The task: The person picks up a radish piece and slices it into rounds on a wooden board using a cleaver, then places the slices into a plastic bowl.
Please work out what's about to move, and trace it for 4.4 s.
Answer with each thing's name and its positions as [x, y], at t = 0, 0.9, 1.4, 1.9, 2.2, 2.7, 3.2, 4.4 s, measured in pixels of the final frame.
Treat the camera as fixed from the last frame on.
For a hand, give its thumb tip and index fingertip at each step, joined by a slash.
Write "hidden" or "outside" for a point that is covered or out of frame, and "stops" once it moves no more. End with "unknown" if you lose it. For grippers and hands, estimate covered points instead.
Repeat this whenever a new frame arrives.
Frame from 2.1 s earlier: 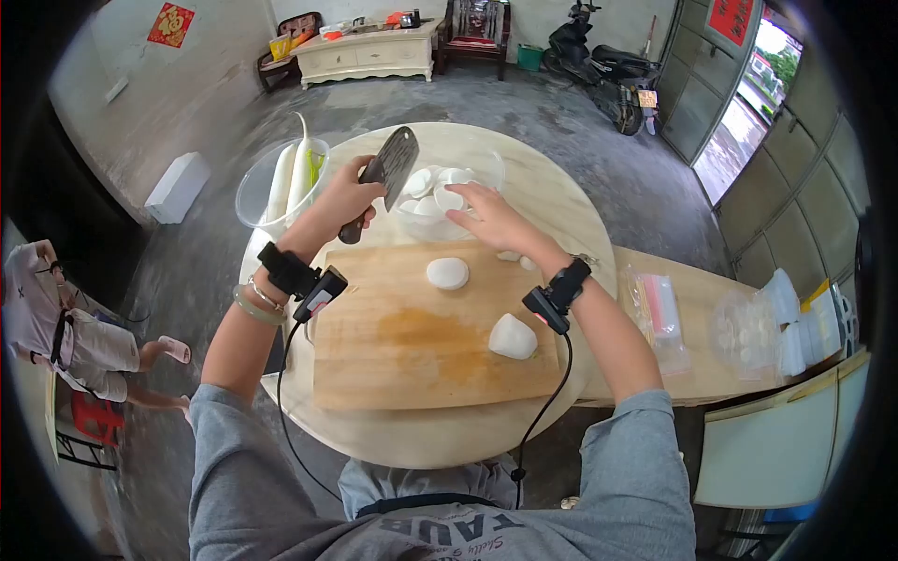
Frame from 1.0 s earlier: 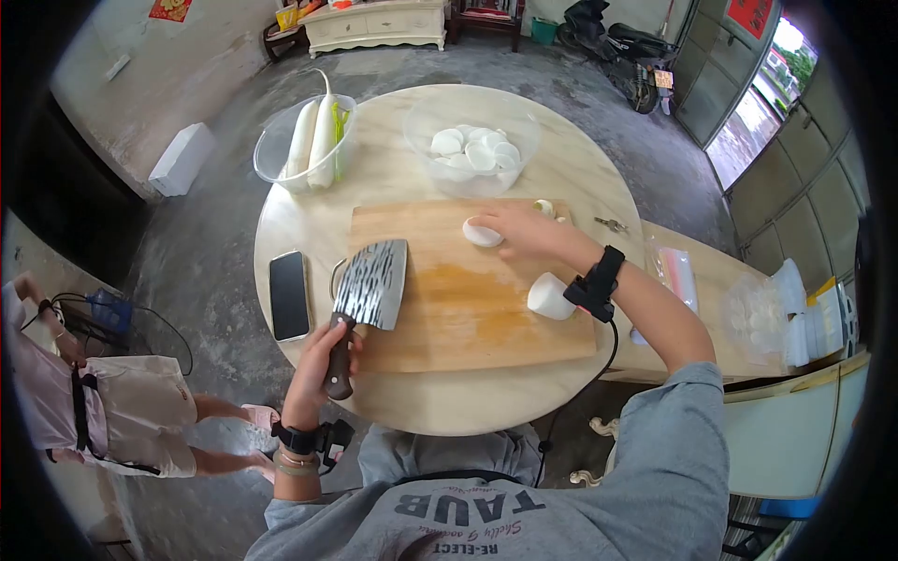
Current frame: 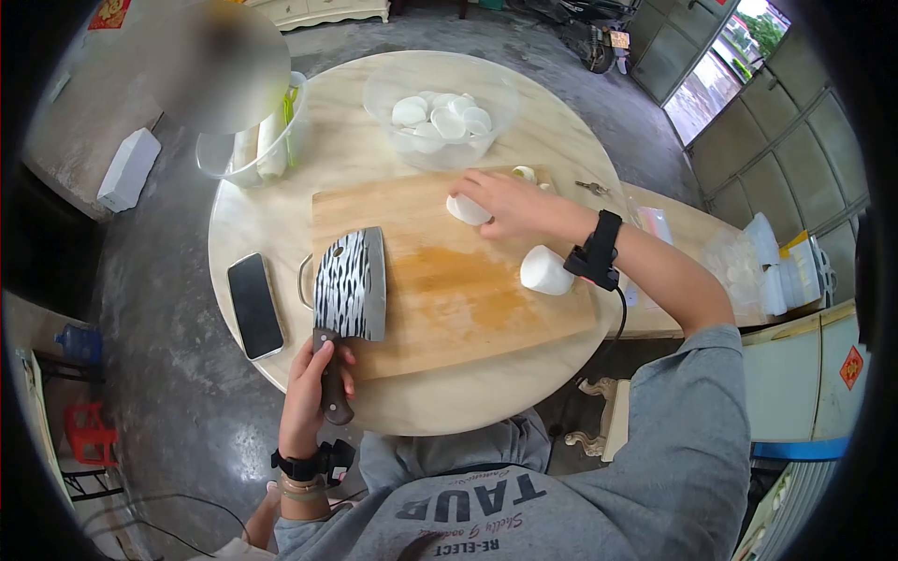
cleaver with black-striped blade: [348, 290] [347, 290] [345, 294] [346, 296] [348, 296] [356, 293] [422, 311] [493, 295]
peeled white radish chunk: [546, 271] [546, 271] [546, 271] [546, 271] [546, 271] [543, 270] [526, 280] [485, 286]
round white radish slice: [467, 208] [474, 119] hidden hidden hidden hidden hidden hidden
thin round radish slice: hidden [465, 203] [463, 204] [473, 117] hidden hidden hidden hidden
left hand: [327, 342]/[338, 344] [331, 342]/[340, 344] [334, 344]/[343, 345] [337, 348]/[344, 346] [341, 348]/[346, 348] [352, 358]/[343, 336] [405, 395]/[390, 324] [490, 383]/[457, 306]
right hand: [487, 224]/[460, 197] [470, 124]/[474, 90] [481, 220]/[449, 195] [482, 132]/[481, 126] [478, 94]/[481, 79] [549, 267]/[548, 229] [521, 306]/[519, 254] [502, 325]/[501, 279]

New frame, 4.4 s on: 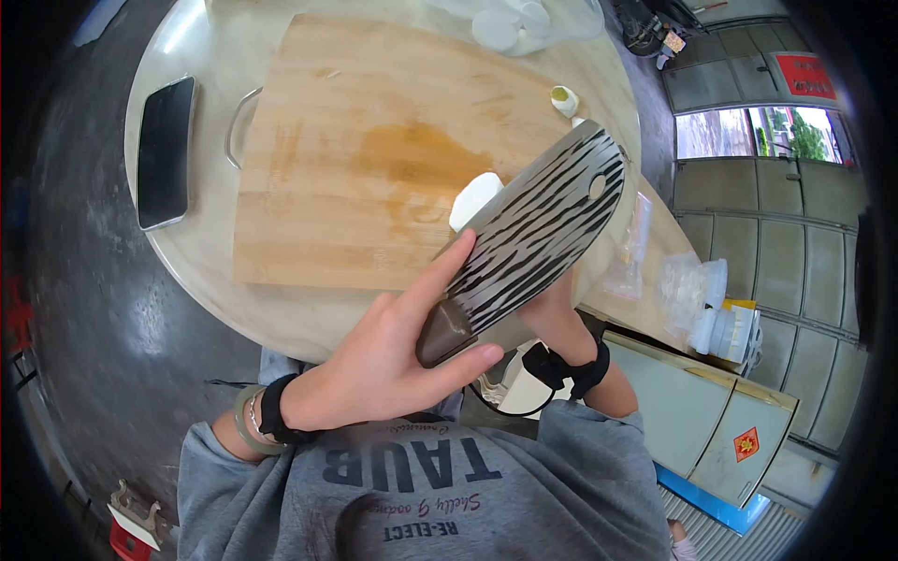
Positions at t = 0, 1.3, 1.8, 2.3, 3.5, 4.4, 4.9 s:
cleaver with black-striped blade: [530, 236] [529, 240] [519, 247] [486, 268] [489, 297] [483, 220] [513, 219]
peeled white radish chunk: [478, 203] [478, 206] [479, 206] [478, 204] [479, 205] [475, 182] [480, 190]
left hand: [486, 356]/[467, 229] [485, 351]/[468, 230] [470, 354]/[460, 246] [435, 372]/[434, 264] [445, 395]/[406, 296] [468, 319]/[413, 241] [488, 330]/[432, 239]
right hand: [488, 262]/[507, 205] [490, 247]/[505, 218] [485, 244]/[499, 223] [490, 236]/[501, 220] [480, 254]/[494, 223] [483, 233]/[495, 211] [482, 232]/[504, 210]

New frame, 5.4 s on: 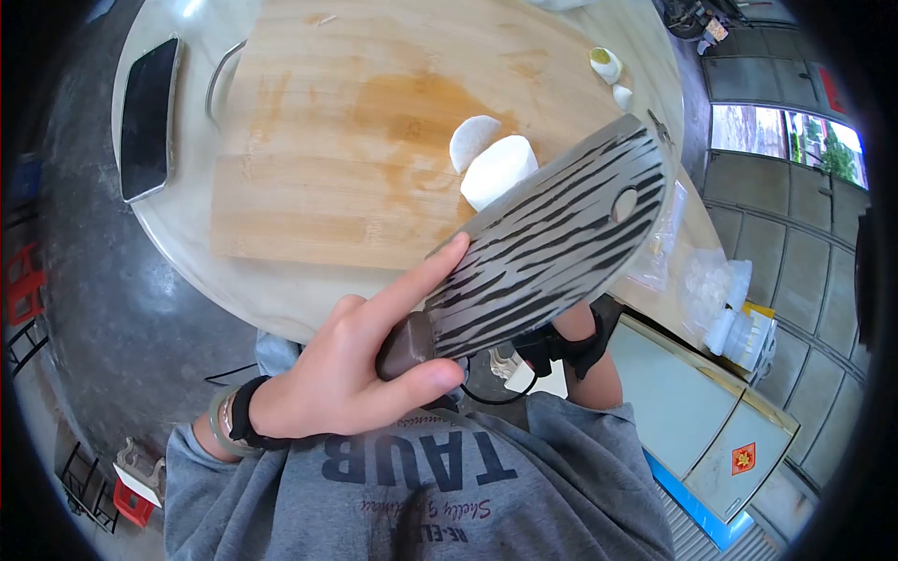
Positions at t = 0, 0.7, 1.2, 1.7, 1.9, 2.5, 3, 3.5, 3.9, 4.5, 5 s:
cleaver with black-striped blade: [540, 245] [518, 248] [463, 275] [476, 261] [490, 248] [551, 183] [504, 218] [462, 199] [449, 136] [260, 90] [303, 94]
peeled white radish chunk: [500, 173] [497, 173] [496, 174] [498, 169] [496, 168] [537, 208] [553, 192] [546, 192] stops
round white radish slice: hidden hidden hidden hidden hidden [524, 174] [475, 188] [479, 131] [525, 82] hidden hidden
left hand: [460, 375]/[445, 244] [445, 360]/[438, 240] [397, 384]/[385, 285] [448, 355]/[385, 274] [473, 333]/[394, 268] [535, 255]/[478, 226] [438, 328]/[409, 229] [404, 287]/[426, 143] [363, 253]/[385, 73] [233, 223]/[171, 103] [263, 213]/[219, 99]
right hand: [505, 214]/[522, 198] [500, 221]/[521, 203] [498, 212]/[514, 197] [517, 206]/[526, 198] [515, 203]/[529, 196] [513, 212]/[551, 200] [519, 218]/[582, 162] [529, 239]/[644, 97] [520, 120]/[556, 23] [514, 28]/outside [488, 146]/[495, 123]

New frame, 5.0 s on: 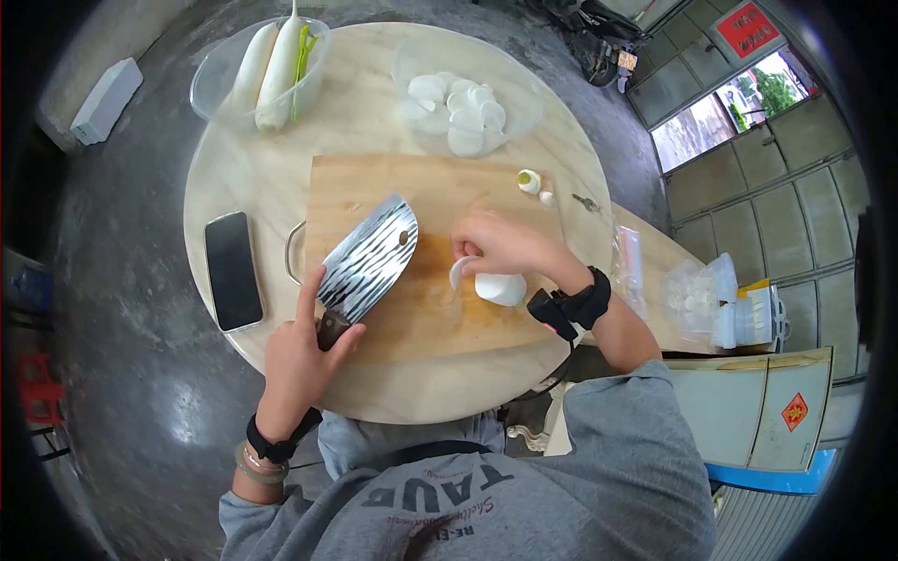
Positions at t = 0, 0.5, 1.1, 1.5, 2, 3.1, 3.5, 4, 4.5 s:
cleaver with black-striped blade: [365, 262] [361, 258] [463, 276] [533, 304] [542, 310] [528, 307] [519, 306] [490, 331] [499, 338]
peeled white radish chunk: [501, 286] [501, 286] [498, 280] [491, 270] [495, 276] stops
thin half-moon radish slice: [459, 271] [503, 121] hidden hidden hidden hidden hidden hidden hidden
left hand: [352, 330]/[316, 266] [361, 327]/[317, 266] [434, 366]/[428, 299] [510, 370]/[489, 303] [527, 372]/[499, 307] [505, 371]/[485, 311] [491, 368]/[477, 313] [462, 386]/[442, 342] [482, 406]/[442, 345]
right hand: [467, 269]/[467, 254] [502, 131]/[520, 97] [503, 289]/[511, 257] [532, 285]/[518, 277] [515, 311]/[516, 271] [504, 319]/[509, 293] [504, 311]/[512, 291] [510, 307]/[516, 290] [519, 322]/[512, 291]

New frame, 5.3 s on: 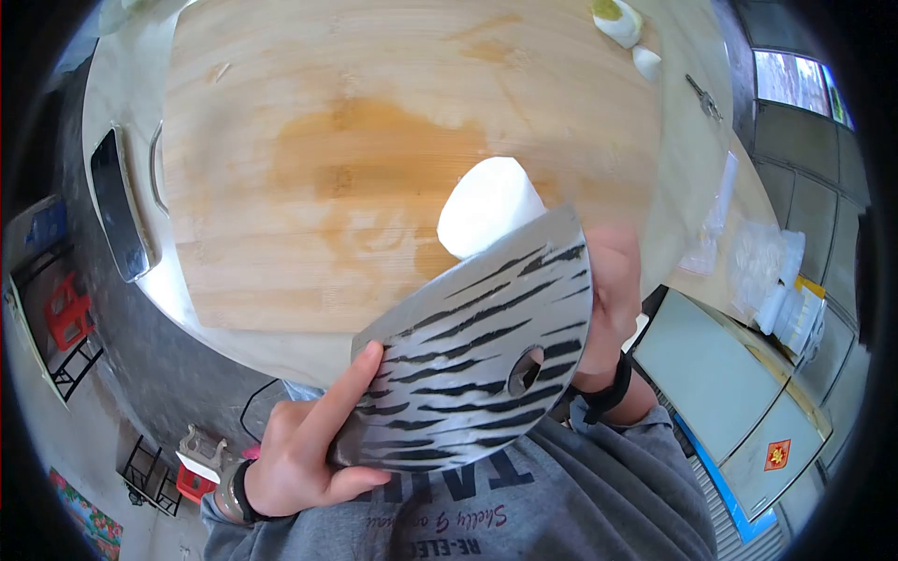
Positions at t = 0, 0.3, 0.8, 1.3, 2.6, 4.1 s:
cleaver with black-striped blade: [470, 351] [480, 356] [506, 319] [497, 209] [520, 361] [482, 339]
peeled white radish chunk: [491, 208] [491, 207] hidden hidden [496, 188] [488, 205]
thin round radish slice: hidden hidden [481, 210] [434, 147] stops
left hand: [405, 487]/[359, 343] [423, 496]/[364, 343] [455, 481]/[377, 325] [450, 330]/[404, 246] [435, 457]/[416, 329] [419, 497]/[363, 344]
right hand: [518, 317]/[519, 276] [526, 286]/[519, 273] [534, 258]/[529, 270] [506, 253]/[519, 243] [514, 264]/[552, 216] [526, 293]/[526, 278]

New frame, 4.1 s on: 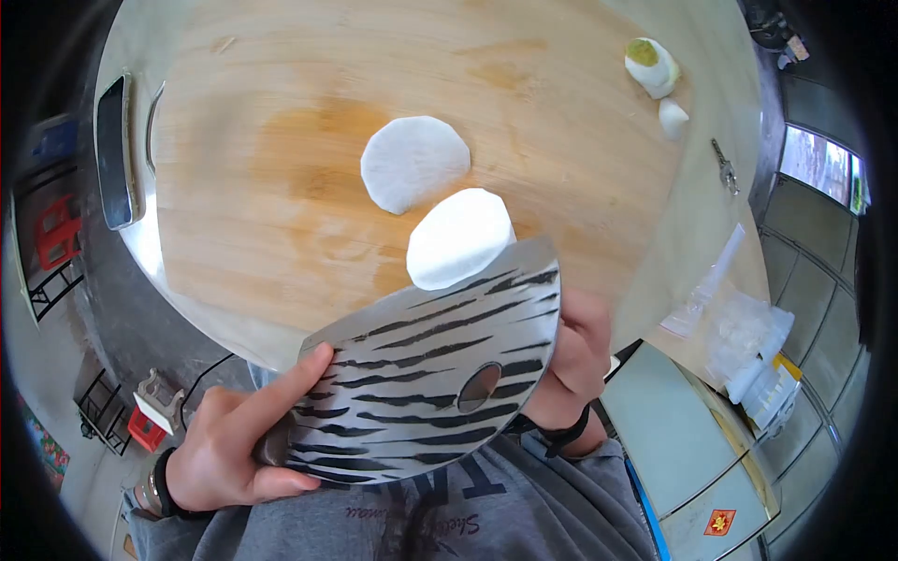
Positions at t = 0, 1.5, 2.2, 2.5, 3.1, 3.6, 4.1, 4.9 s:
cleaver with black-striped blade: [425, 372] [421, 299] [436, 309] [436, 321] [330, 303] [267, 251] [246, 282] [503, 392]
peeled white radish chunk: [460, 238] [478, 275] [483, 284] [489, 314] [474, 282] [477, 285] [479, 298] [486, 252]
thick round radish slice: hidden [430, 240] [452, 236] [487, 223] [341, 125] hidden hidden [349, 157]
left hand: [333, 506]/[309, 350] [347, 398]/[377, 302] [361, 399]/[397, 288] [382, 404]/[424, 271] [260, 291]/[305, 385] [178, 270]/[177, 361] [270, 426]/[268, 407] [389, 444]/[411, 366]
right hand: [481, 336]/[480, 325] [469, 288]/[483, 308] [467, 293]/[476, 307] [474, 299]/[486, 307] [469, 292]/[482, 308] [469, 301]/[500, 299] [476, 311]/[511, 326] [485, 303]/[513, 293]

